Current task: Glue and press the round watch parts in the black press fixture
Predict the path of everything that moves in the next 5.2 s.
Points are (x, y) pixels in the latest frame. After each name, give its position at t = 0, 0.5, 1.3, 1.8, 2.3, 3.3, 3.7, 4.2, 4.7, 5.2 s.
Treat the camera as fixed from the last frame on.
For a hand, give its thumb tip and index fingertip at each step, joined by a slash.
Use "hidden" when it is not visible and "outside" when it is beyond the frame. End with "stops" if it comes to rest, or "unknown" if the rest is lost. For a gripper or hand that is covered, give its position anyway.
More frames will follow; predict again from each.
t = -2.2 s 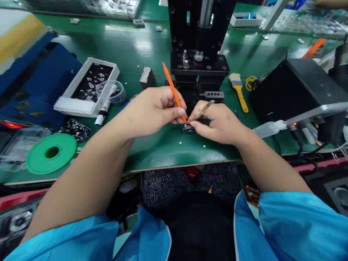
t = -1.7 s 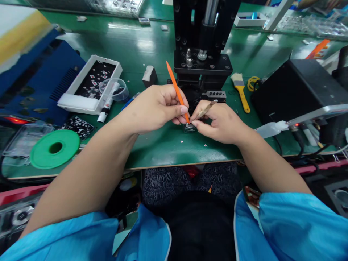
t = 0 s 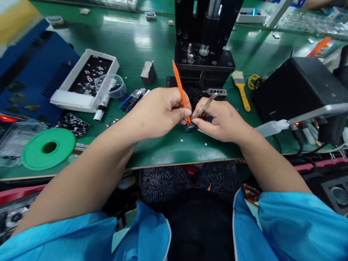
orange plastic spudger: (182, 92) (180, 89) (187, 92) (178, 88) (188, 93) (191, 96) (182, 87) (178, 90) (189, 94) (181, 88)
tape-wrapped metal pry blade: (205, 107) (206, 104) (205, 97) stops
left hand: (192, 115)/(190, 114) (191, 111)/(189, 113) (187, 112)/(188, 116) (186, 107)/(188, 111) (188, 112)/(189, 117) (190, 113)/(190, 116) (188, 108)/(189, 113) (192, 108)/(188, 113) (189, 112)/(186, 119) (186, 109)/(187, 115)
right hand: (195, 120)/(195, 121) (195, 118)/(194, 118) (194, 115)/(193, 114) (194, 116)/(193, 114) (192, 114)/(193, 112) (191, 113)/(193, 112) (193, 114)/(193, 112) stops

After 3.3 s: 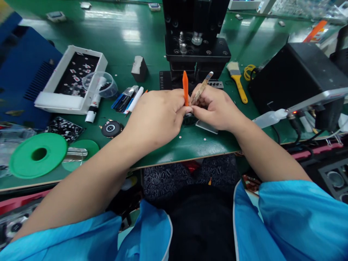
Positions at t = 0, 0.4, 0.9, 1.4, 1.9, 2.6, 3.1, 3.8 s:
orange plastic spudger: (186, 91) (176, 81) (172, 84) (183, 88) (174, 83) (192, 98) (171, 81) (183, 88)
left hand: (186, 109)/(187, 112) (183, 104)/(185, 108) (188, 103)/(185, 109) (185, 108)/(183, 115) (182, 105)/(183, 111) (186, 110)/(182, 116) (184, 100)/(186, 107) (186, 108)/(181, 115)

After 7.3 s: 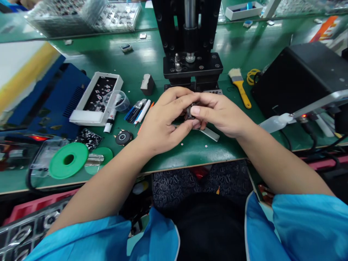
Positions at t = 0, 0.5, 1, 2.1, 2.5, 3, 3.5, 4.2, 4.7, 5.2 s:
round metal watch case with display: (188, 113) (190, 112) (186, 108) (176, 108) (177, 109) (178, 108) (183, 109) (131, 78) (189, 143) (187, 141)
round black watch back with circuit board: (192, 112) (195, 110) (198, 106) (187, 108) (187, 110) (190, 110) (195, 111) (196, 109) (197, 107) (190, 115)
left hand: (194, 122)/(204, 98) (194, 123)/(202, 99) (194, 118)/(202, 95) (183, 106)/(179, 91) (179, 107)/(179, 94) (177, 108)/(186, 95) (176, 109)/(188, 99) (136, 74)/(134, 66) (188, 145)/(199, 142) (192, 128)/(186, 126)
right hand: (186, 109)/(181, 106) (189, 110)/(184, 109) (195, 106)/(180, 97) (186, 120)/(175, 93) (186, 123)/(177, 94) (190, 120)/(180, 99) (192, 123)/(184, 103) unknown

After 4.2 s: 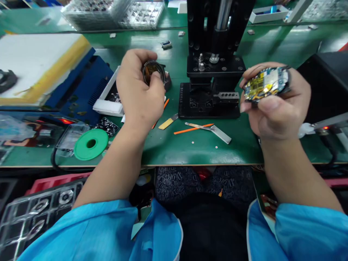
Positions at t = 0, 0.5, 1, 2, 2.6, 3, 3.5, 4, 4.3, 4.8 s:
round metal watch case with display: (154, 74) (200, 142) (198, 140) stops
round black watch back with circuit board: (213, 109) (215, 108) (206, 115) (199, 104) (202, 106) (202, 109) (202, 109) (202, 108) (201, 108) (202, 111)
left hand: (160, 71)/(158, 63) (199, 144)/(210, 142) (207, 128)/(200, 125) (209, 117)/(198, 111) (209, 109)/(199, 109) (208, 110)/(200, 112) (206, 113)/(200, 112) (207, 113)/(199, 112) (205, 112)/(197, 113) (206, 117)/(197, 119)

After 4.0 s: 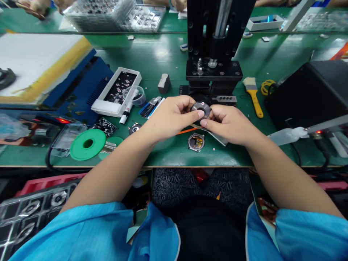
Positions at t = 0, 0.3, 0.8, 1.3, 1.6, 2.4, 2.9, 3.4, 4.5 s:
left hand: (205, 115)/(198, 114) (203, 114)/(195, 115) (205, 119)/(196, 121) (204, 121)/(196, 123) (207, 120)/(198, 122) (207, 119)/(198, 120) (205, 119)/(198, 119) (207, 119)/(196, 122) (214, 118)/(202, 116)
right hand: (200, 123)/(211, 126) (206, 113)/(212, 112) (208, 111)/(208, 113) (209, 113)/(211, 115) (212, 108)/(217, 109) (211, 111)/(212, 111) (209, 110)/(211, 112) (209, 110)/(212, 111) (254, 91)/(251, 98)

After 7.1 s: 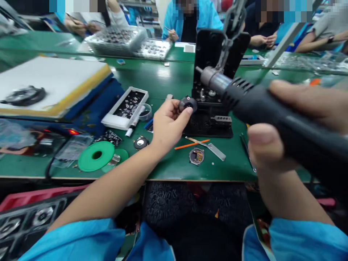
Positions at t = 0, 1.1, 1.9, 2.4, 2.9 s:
black hot air gun: (283, 127) (236, 145) (238, 146) (242, 146) (242, 146)
left hand: (198, 107)/(185, 111) (191, 103)/(180, 109) stops
right hand: (241, 137)/(274, 75) (207, 140)/(222, 108) (205, 142)/(221, 111) (204, 142)/(226, 110) (208, 144)/(227, 109)

